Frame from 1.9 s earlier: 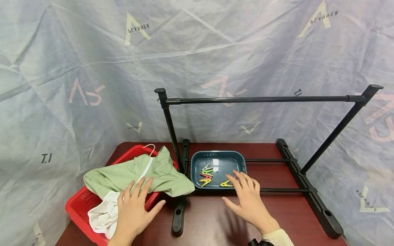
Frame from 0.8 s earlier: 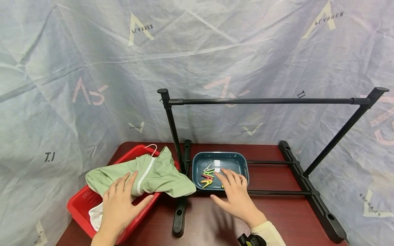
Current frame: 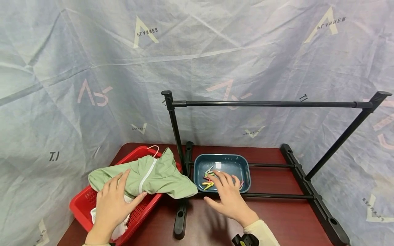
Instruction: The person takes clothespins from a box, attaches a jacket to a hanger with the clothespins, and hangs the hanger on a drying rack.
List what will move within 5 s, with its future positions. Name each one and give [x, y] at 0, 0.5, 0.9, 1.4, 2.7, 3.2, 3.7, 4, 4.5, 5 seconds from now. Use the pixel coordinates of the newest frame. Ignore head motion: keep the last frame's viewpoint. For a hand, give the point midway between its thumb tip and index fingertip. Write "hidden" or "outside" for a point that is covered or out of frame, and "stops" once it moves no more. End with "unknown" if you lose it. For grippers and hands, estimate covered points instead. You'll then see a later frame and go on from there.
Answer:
left hand: [137, 182] [132, 179] [128, 174] [124, 171] [119, 166] stops
right hand: [206, 187] [202, 188] [200, 189] [197, 189] [192, 191] [192, 191] [189, 190] [189, 190] stops

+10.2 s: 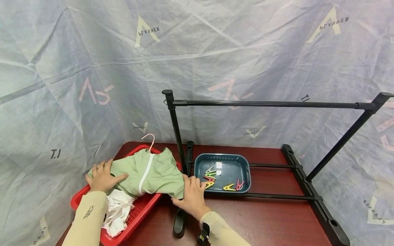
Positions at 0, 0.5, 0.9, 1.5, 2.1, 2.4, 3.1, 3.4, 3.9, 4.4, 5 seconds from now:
left hand: [119, 167] [118, 168] [118, 168] [117, 169] [116, 172] stops
right hand: [178, 187] [178, 188] [178, 188] [178, 187] [178, 186] [179, 185] [180, 182] [180, 181] [182, 178] [183, 176] [184, 175]

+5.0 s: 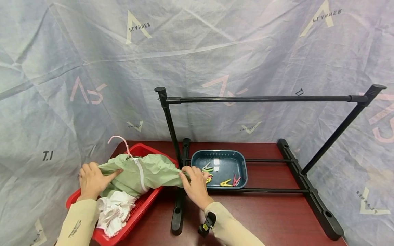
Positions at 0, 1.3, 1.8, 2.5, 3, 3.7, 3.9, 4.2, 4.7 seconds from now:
left hand: [109, 173] [107, 175] [108, 181] [105, 178] stops
right hand: [180, 173] [185, 170] [187, 169] [188, 168] [188, 168] [189, 168] [189, 168] stops

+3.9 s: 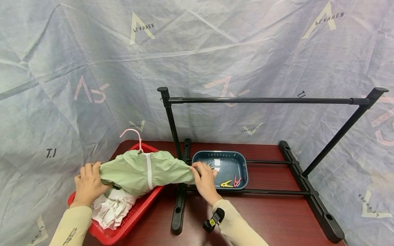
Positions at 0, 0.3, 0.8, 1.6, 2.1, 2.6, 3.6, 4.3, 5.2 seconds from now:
right hand: [190, 168] [192, 169] [193, 170] [195, 171] [201, 168] [207, 164] [210, 166] [211, 168] [214, 169]

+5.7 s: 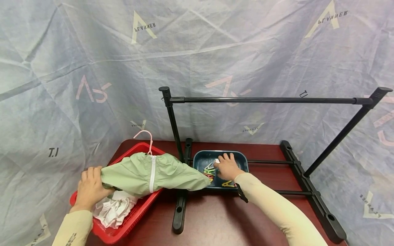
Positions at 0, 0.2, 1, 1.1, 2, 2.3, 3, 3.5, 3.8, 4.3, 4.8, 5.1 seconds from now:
green clothespin: [209, 172] [209, 172] [209, 172] [209, 172] [209, 172] [209, 172] [209, 172] [210, 172] [211, 170] [212, 168] [213, 165] [213, 164]

